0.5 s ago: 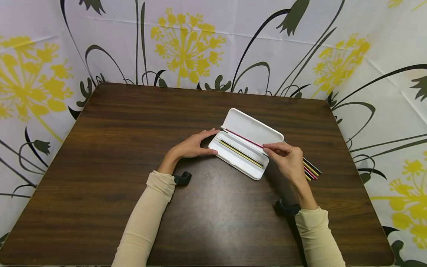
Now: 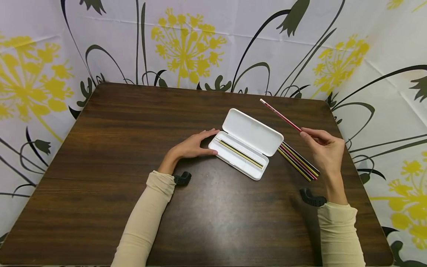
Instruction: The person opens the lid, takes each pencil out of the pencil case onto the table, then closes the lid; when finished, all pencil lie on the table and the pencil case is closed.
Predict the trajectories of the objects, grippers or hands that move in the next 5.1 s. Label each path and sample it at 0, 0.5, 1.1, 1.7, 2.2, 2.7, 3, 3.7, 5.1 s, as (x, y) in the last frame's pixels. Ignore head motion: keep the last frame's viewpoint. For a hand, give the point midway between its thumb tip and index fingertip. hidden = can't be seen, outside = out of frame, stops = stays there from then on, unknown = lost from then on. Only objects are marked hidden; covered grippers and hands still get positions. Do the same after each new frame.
red pencil: (283, 117) (288, 141) (292, 158) (290, 161) (289, 161) (290, 162) (290, 162) (290, 162) hidden
black pencil: (240, 152) (240, 152) (240, 152) (240, 152) (240, 152) (240, 152) (240, 152) (240, 151) (254, 131)
right hand: (294, 132) (296, 153) (293, 165) (292, 171) (291, 167) (273, 137) (267, 132) (244, 159) (258, 144)

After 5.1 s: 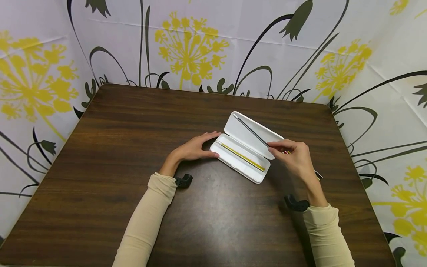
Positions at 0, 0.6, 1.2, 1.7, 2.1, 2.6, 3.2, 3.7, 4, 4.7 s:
black pencil: (256, 134) (283, 129) (299, 144) (290, 164) stops
right hand: (260, 147) (288, 146) (301, 159) (288, 173) (287, 174) (289, 165) (271, 135) (252, 146) (243, 160) (243, 161)

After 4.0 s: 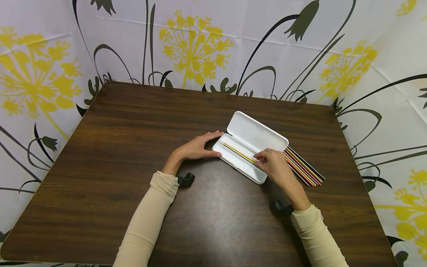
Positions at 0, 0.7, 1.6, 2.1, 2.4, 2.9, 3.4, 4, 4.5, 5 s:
yellow pencil: (244, 156) (245, 153) (275, 123) (292, 126) (297, 128) (294, 163) (290, 168) stops
right hand: (246, 160) (245, 161) (280, 138) (295, 141) (299, 144) (288, 166) (285, 173) (287, 168) (270, 143) (264, 137)

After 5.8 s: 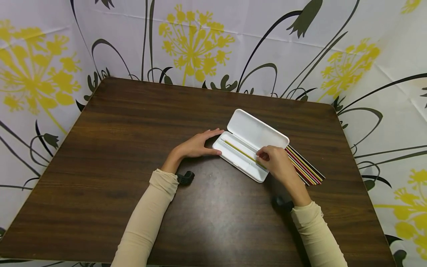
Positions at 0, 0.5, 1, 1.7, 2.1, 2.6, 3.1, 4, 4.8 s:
yellow pencil: (245, 154) (244, 155) (245, 151) (263, 133) (298, 126) (316, 133) (308, 150) (306, 156) (306, 156)
right hand: (248, 157) (246, 161) (250, 158) (268, 145) (303, 135) (319, 143) (312, 157) (300, 153) (246, 160)

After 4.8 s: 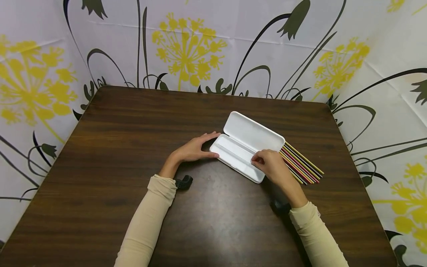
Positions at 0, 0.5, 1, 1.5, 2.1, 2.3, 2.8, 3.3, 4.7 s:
pale teal and white pencil: (241, 157) (239, 155) (240, 155) (242, 149) (257, 128) (265, 125) (298, 131) (304, 142) hidden
right hand: (243, 162) (243, 161) (245, 160) (247, 160) (263, 142) (273, 138) (302, 143) (307, 152) (269, 138)

